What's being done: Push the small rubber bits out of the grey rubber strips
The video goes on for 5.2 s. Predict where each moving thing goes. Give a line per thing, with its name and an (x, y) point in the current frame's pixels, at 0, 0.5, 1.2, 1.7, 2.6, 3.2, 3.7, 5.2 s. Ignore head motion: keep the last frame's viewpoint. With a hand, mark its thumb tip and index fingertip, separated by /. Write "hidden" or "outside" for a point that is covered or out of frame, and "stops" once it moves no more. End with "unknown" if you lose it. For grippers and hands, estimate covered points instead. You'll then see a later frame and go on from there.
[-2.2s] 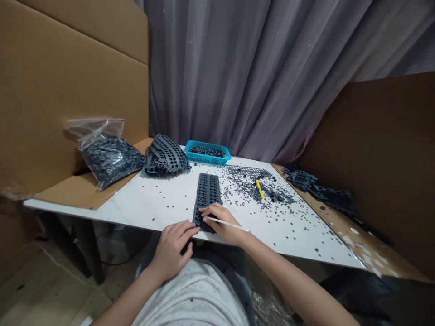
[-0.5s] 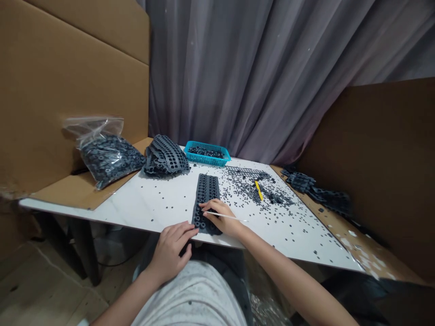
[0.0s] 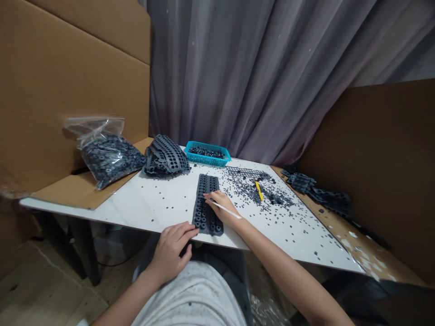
thin white stick tool: (225, 209) (225, 210) (244, 192) (252, 188) (223, 202) (221, 208) (222, 195) (221, 193)
left hand: (186, 243)/(199, 232) (186, 243)/(199, 232) (190, 241)/(200, 232) (200, 218)/(200, 222) (200, 204)/(201, 187) stops
right hand: (205, 202)/(203, 202) (205, 208)/(203, 208) (234, 186)/(233, 187) (233, 184)/(227, 184) (206, 199)/(206, 200) (204, 201)/(201, 200) (206, 194)/(206, 194) (207, 192)/(205, 192)

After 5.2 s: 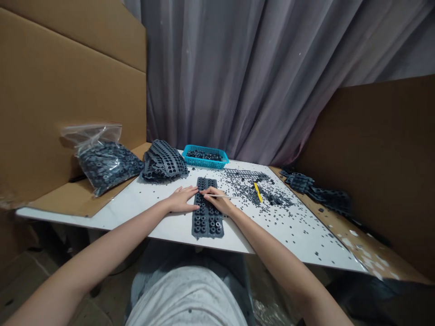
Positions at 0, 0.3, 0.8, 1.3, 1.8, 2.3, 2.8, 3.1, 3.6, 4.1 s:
thin white stick tool: (219, 196) (219, 197) (219, 192) (217, 191) (217, 190) (216, 190) (223, 187) (218, 185) (217, 188) (232, 181)
right hand: (204, 195)/(203, 195) (203, 195)/(201, 194) (203, 193)/(202, 192) (204, 187)/(203, 187) (203, 189)/(203, 189) (203, 190)/(202, 189) (211, 182)/(210, 182) (206, 185)/(206, 186) (203, 189)/(202, 189) (220, 178)/(220, 180)

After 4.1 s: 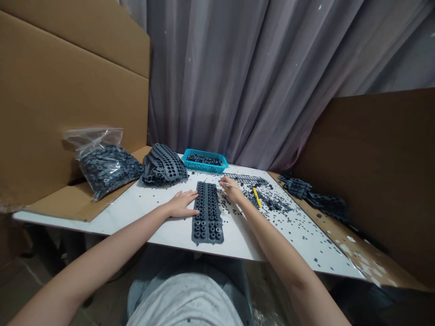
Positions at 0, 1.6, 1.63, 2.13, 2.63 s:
grey perforated rubber strip: (207, 211) (266, 163) (266, 160) (273, 175) (253, 182)
thin white stick tool: (232, 186) (282, 140) (288, 138) (293, 182) (284, 184)
left hand: (199, 212)/(200, 195) (247, 176)/(246, 174) (248, 175)/(247, 173) (255, 168)/(253, 168) (245, 172)/(243, 171)
right hand: (220, 183)/(219, 184) (291, 134)/(288, 133) (297, 132)/(293, 132) (300, 183)/(299, 184) (276, 183)/(283, 188)

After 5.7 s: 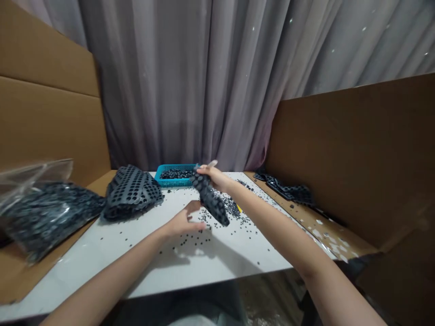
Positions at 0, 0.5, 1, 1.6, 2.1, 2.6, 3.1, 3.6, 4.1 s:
grey perforated rubber strip: (211, 199) (202, 202) (187, 213) (181, 234) stops
thin white stick tool: (207, 168) (228, 159) (227, 199) (227, 259) (224, 250) (224, 261) (222, 252) (222, 256) (221, 246)
left hand: (206, 222)/(204, 202) (187, 224)/(192, 221) (191, 194)/(191, 189) (181, 196)/(183, 189) (194, 293)/(206, 271) stops
right hand: (196, 170)/(201, 173) (214, 158)/(215, 168) (170, 223)/(178, 223) (200, 245)/(188, 237) (204, 257)/(203, 255) (203, 263)/(203, 264) (204, 248)/(204, 249) (201, 255)/(203, 255) (203, 242)/(203, 243)

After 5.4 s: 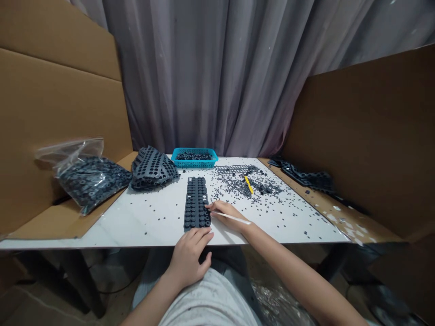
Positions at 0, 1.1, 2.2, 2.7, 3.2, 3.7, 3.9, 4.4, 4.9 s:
thin white stick tool: (232, 217) (230, 206) (227, 201) (227, 201) (229, 216) (234, 231) (234, 232) (234, 230) (233, 220)
right hand: (210, 213)/(212, 215) (212, 207)/(212, 208) (212, 203)/(212, 204) (214, 193)/(214, 194) (209, 224)/(211, 225) (208, 228)/(208, 229) (208, 229)/(208, 230) (209, 230)/(208, 230) (211, 225)/(210, 226)

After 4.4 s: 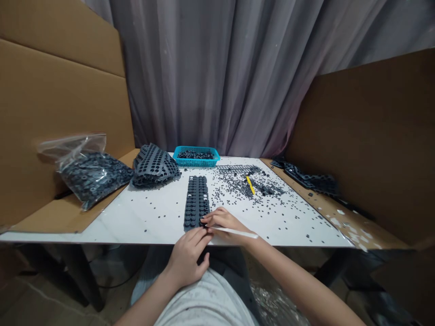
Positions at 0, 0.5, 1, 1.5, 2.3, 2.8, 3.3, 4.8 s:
thin white stick tool: (235, 231) (234, 220) (234, 233) (233, 217) (230, 214) (229, 216) (230, 213) (227, 205)
right hand: (209, 230)/(208, 230) (212, 225)/(210, 226) (207, 230)/(205, 230) (211, 220)/(210, 221) (209, 209)/(208, 210) (206, 216)/(207, 217) (210, 206)/(208, 207) (206, 206)/(206, 206)

